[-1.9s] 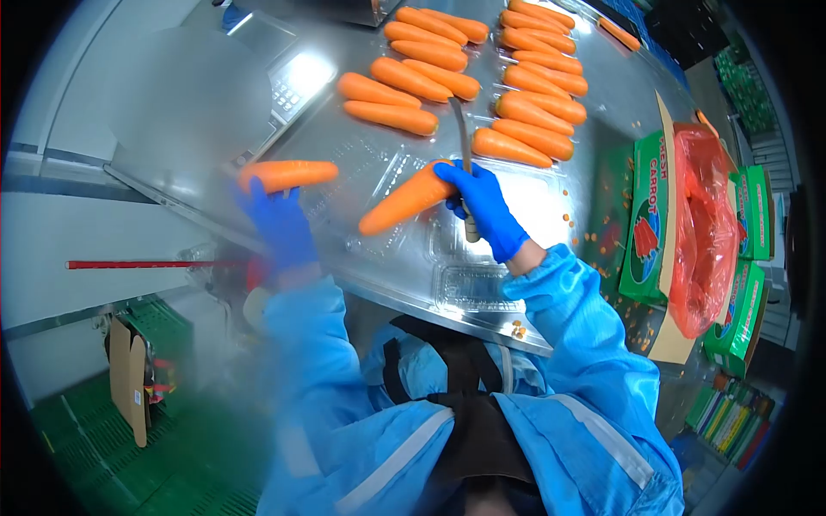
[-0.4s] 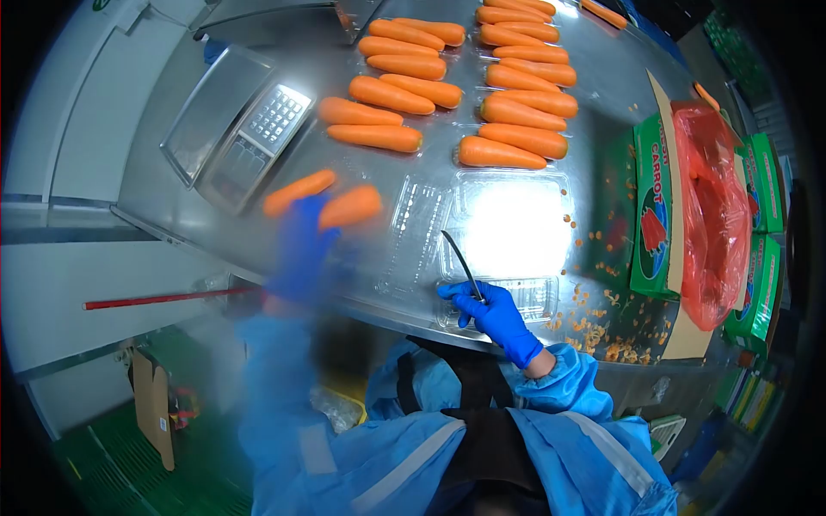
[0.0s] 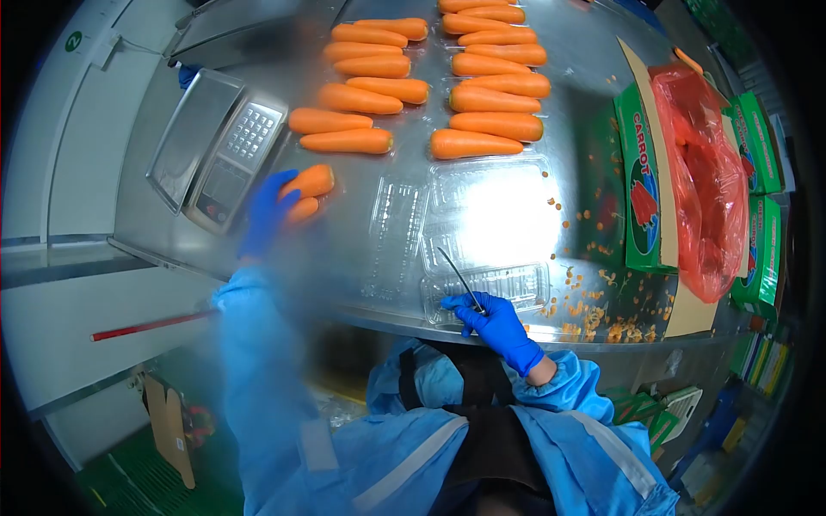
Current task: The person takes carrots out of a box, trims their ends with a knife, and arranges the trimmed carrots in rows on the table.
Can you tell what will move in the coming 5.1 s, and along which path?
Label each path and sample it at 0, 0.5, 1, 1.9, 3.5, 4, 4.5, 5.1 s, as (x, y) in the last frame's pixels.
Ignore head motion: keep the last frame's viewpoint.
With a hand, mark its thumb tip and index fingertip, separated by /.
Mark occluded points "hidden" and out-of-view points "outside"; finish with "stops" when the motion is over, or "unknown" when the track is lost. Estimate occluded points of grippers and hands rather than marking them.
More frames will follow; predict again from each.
curved knife: (465, 284) (488, 277) (507, 297) (602, 304) hidden hidden (619, 321) (627, 331)
slender carrot: (297, 212) (292, 220) (311, 192) hidden hidden hidden hidden hidden
thick carrot: (305, 184) (301, 192) (321, 170) hidden hidden hidden hidden (317, 175)
slender carrot: hidden hidden hidden hidden (659, 133) (675, 155) (757, 170) (564, 248)
large tapered carrot: hidden hidden hidden hidden hidden (681, 154) (734, 215) (523, 254)
left hand: (297, 198)/(291, 173) (275, 214)/(258, 179) (303, 200)/(307, 159) (390, 255)/(390, 217) (666, 138)/(667, 125) (671, 158)/(686, 145) (764, 206)/(743, 145) (557, 213)/(570, 216)
right hand: (457, 308)/(449, 302) (479, 301)/(474, 294) (495, 300)/(489, 292) (605, 324)/(597, 316) unknown

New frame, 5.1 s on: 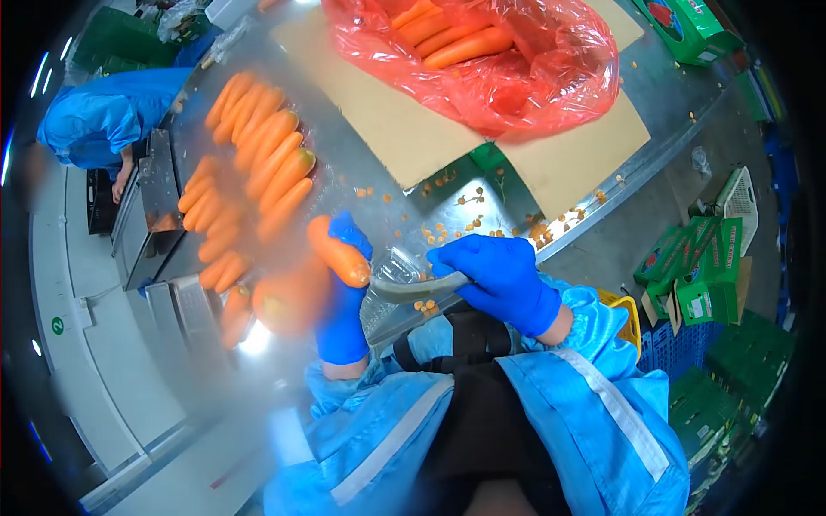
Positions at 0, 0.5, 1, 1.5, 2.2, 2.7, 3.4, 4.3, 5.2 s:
curved knife: (423, 286) (394, 292) (431, 262) (451, 272) (593, 347) (475, 304) (354, 295) (342, 285) (342, 289)
slender carrot: (339, 252) (354, 256) (353, 269) (414, 261) (611, 338) hidden hidden hidden hidden
large tapered carrot: (292, 297) (293, 282) (316, 331) (407, 330) (458, 279) (456, 287) (311, 315) (174, 346) (178, 351)
left hand: (305, 239)/(316, 230) (329, 240)/(338, 229) (336, 247)/(367, 227) (365, 268)/(421, 221) (486, 291)/(480, 278) (476, 301)/(462, 282) (242, 306)/(261, 288) (179, 344)/(175, 354) (165, 347)/(166, 366)
right hand: (448, 278)/(435, 255) (431, 265)/(419, 245) (438, 285)/(430, 268) (441, 309)/(444, 306) (610, 335)/(595, 329) (507, 304)/(507, 290) (356, 331)/(350, 293) (332, 306)/(334, 306) (343, 315)/(340, 308)

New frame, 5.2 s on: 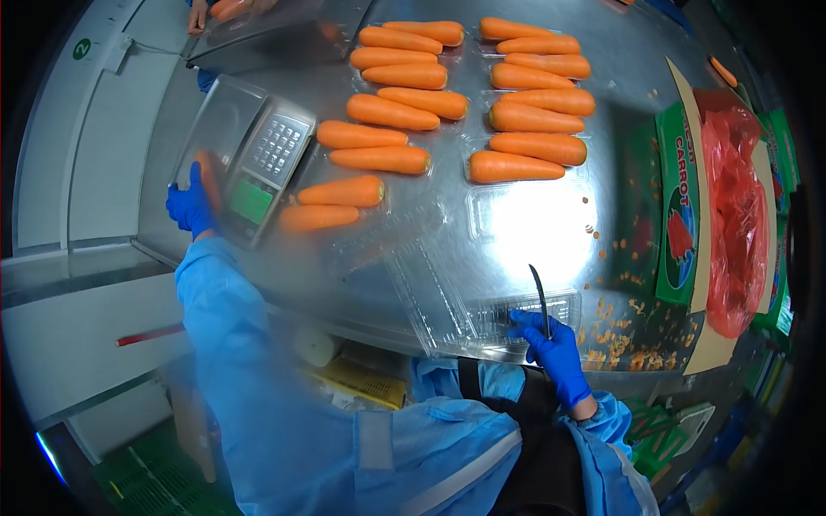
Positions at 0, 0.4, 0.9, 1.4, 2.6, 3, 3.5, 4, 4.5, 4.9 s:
curved knife: (543, 307) (542, 305) (454, 346) hidden (643, 365) (642, 364) (638, 386) (645, 389) (638, 398) (634, 357)
large tapered carrot: (208, 181) (224, 170) (401, 236) (408, 237) hidden hidden hidden (410, 257) stops
long thick carrot: hidden hidden hidden hidden hidden (726, 205) (690, 308) (597, 354) (599, 373) (590, 343)
left hand: (198, 165)/(175, 187) (232, 192)/(215, 183) (377, 263)/(375, 227) (375, 262)/(373, 228) (687, 172)/(694, 154) (726, 218)/(729, 192) (725, 295)/(707, 273) (598, 387)/(612, 351) (598, 401)/(617, 368) (623, 379)/(630, 331)
right hand: (525, 331)/(518, 317) (526, 330)/(521, 318) (470, 356)/(470, 327) (554, 277)/(547, 251) (643, 383)/(644, 369) (641, 383)/(643, 368) (638, 386)/(634, 381) (644, 403)/(652, 395) (642, 407)/(649, 397) (620, 379)/(607, 364)

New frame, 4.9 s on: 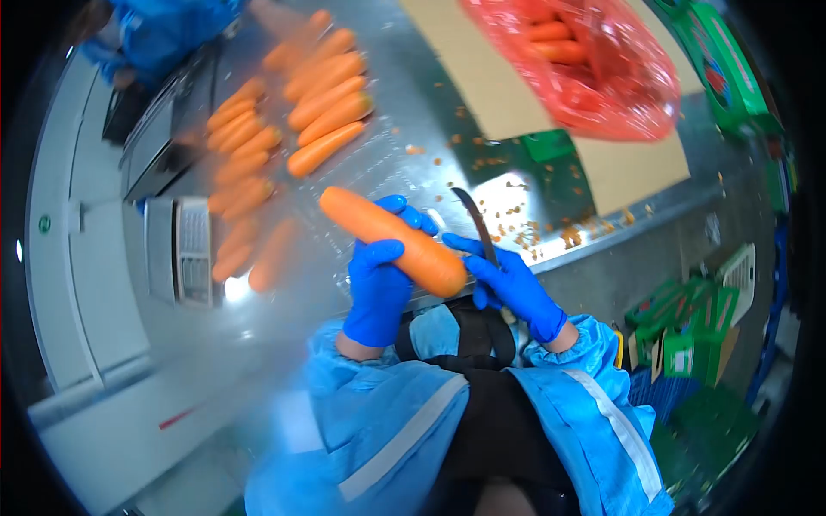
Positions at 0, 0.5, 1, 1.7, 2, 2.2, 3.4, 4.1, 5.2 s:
curved knife: (481, 230) (357, 216) (278, 234) (304, 244) (319, 255) (317, 245) (269, 272) (332, 272) (385, 269)
slender carrot: (232, 263) (232, 263) (232, 263) (250, 243) (249, 223) (246, 190) (225, 154) stops
thick carrot: (237, 239) (237, 239) (237, 239) (255, 221) (256, 204) (254, 169) (240, 130) stops
large tapered carrot: (272, 255) (270, 250) (262, 263) (271, 266) (271, 266) (271, 266) (255, 267) (246, 222) (232, 164)
long thick carrot: (395, 241) (330, 255) (275, 263) (279, 269) (279, 269) (279, 269) (270, 273) (261, 225) (246, 170)
clear plastic tray: (272, 259) (272, 259) (272, 259) (272, 259) (272, 259) (272, 259) (259, 270) (255, 224) hidden
left hand: (399, 254)/(401, 205) (266, 269)/(247, 252) (249, 288)/(236, 270) (268, 247)/(229, 222) (267, 228)/(231, 198) (263, 192)/(227, 166) (257, 289)/(235, 269) (269, 237)/(242, 213) (253, 241)/(235, 231)
right hand: (467, 261)/(456, 254) (348, 260)/(353, 239) (288, 253)/(276, 227) (308, 264)/(306, 242) (318, 272)/(317, 257) (322, 266)/(322, 248) (291, 292)/(282, 250) (333, 292)/(329, 270) (398, 290)/(395, 269)

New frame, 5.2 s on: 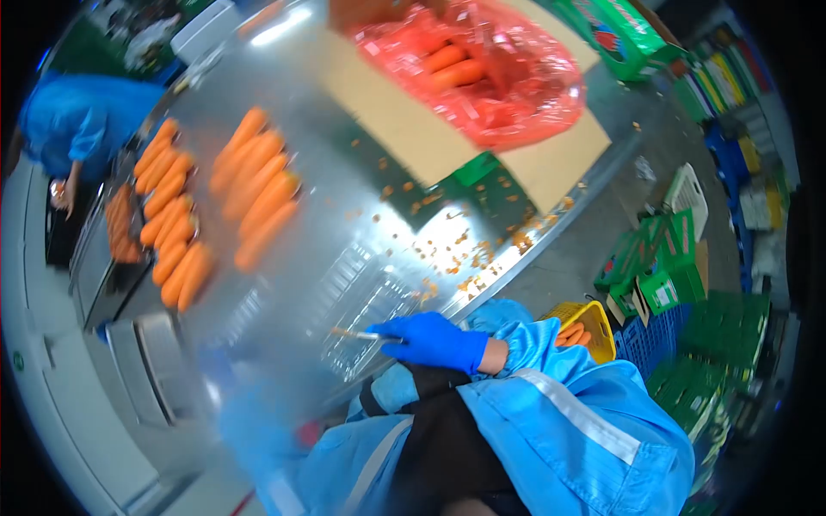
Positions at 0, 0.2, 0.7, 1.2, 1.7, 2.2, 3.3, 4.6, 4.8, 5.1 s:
curved knife: (365, 335) (386, 325) (467, 268) (497, 248) (492, 266) (484, 279) (546, 202) (460, 317) (479, 285) (483, 273)
thick carrot: (457, 75) (457, 75) (457, 75) (466, 74) (476, 73) (379, 183) (488, 277) hidden hidden hidden
medium carrot: (443, 58) (443, 58) (443, 58) (457, 52) (473, 47) (342, 206) (506, 295) (438, 284) (436, 290) (404, 292)
left hand: (223, 345)/(202, 339) (200, 298)/(176, 290) (457, 51)/(458, 44) (429, 99)/(420, 83) (448, 69)/(467, 32) (389, 211)/(380, 158) (489, 299)/(498, 287) (429, 281)/(437, 268) (437, 286)/(435, 272) (378, 279)/(406, 271)
right hand: (385, 351)/(374, 332) (410, 339)/(398, 318) (494, 283)/(485, 260) (522, 259)/(511, 245) (514, 282)/(506, 261) (491, 294)/(483, 273) (526, 260)/(524, 204) (493, 310)/(486, 290) (508, 290)/(505, 272) (487, 291)/(486, 275)

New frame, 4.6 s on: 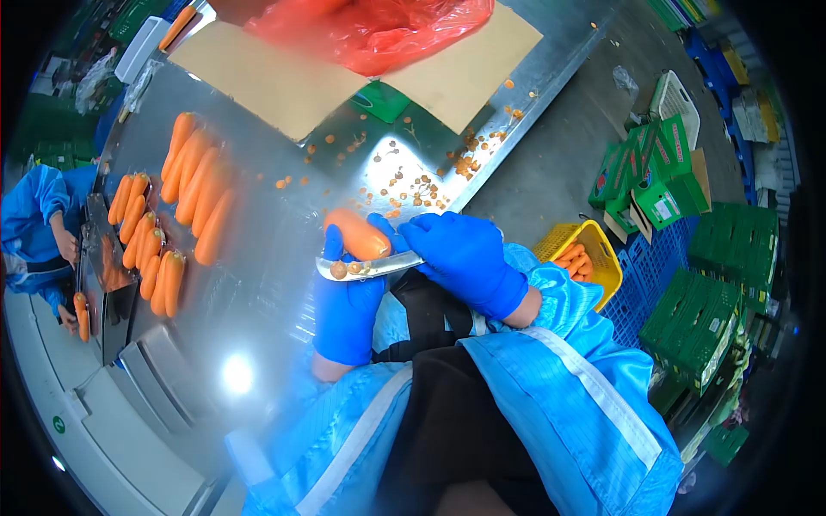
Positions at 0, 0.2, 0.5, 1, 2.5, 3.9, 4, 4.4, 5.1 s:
curved knife: (377, 267) (390, 228) (401, 213) (375, 235) hidden (424, 180) (393, 195) (353, 208) (418, 191)
medium carrot: (357, 235) (349, 242) (320, 250) (203, 285) hidden (208, 289) stops
long carrot: hidden hidden hidden hidden hidden (260, 192) (280, 204) (302, 219) (223, 293)
left hand: (332, 235)/(352, 218) (335, 239)/(345, 223) (289, 244)/(321, 228) (219, 306)/(195, 285) (312, 3)/outside (218, 212)/(224, 179) (270, 219)/(255, 189) (317, 231)/(292, 202) (216, 312)/(202, 286)
right hand: (417, 253)/(402, 231) (428, 227)/(416, 207) (410, 232)/(405, 214) (384, 249)/(383, 237) (465, 189)/(449, 172) (426, 190)/(419, 169) (404, 195)/(393, 169) (384, 202)/(374, 179) (424, 207)/(420, 208)

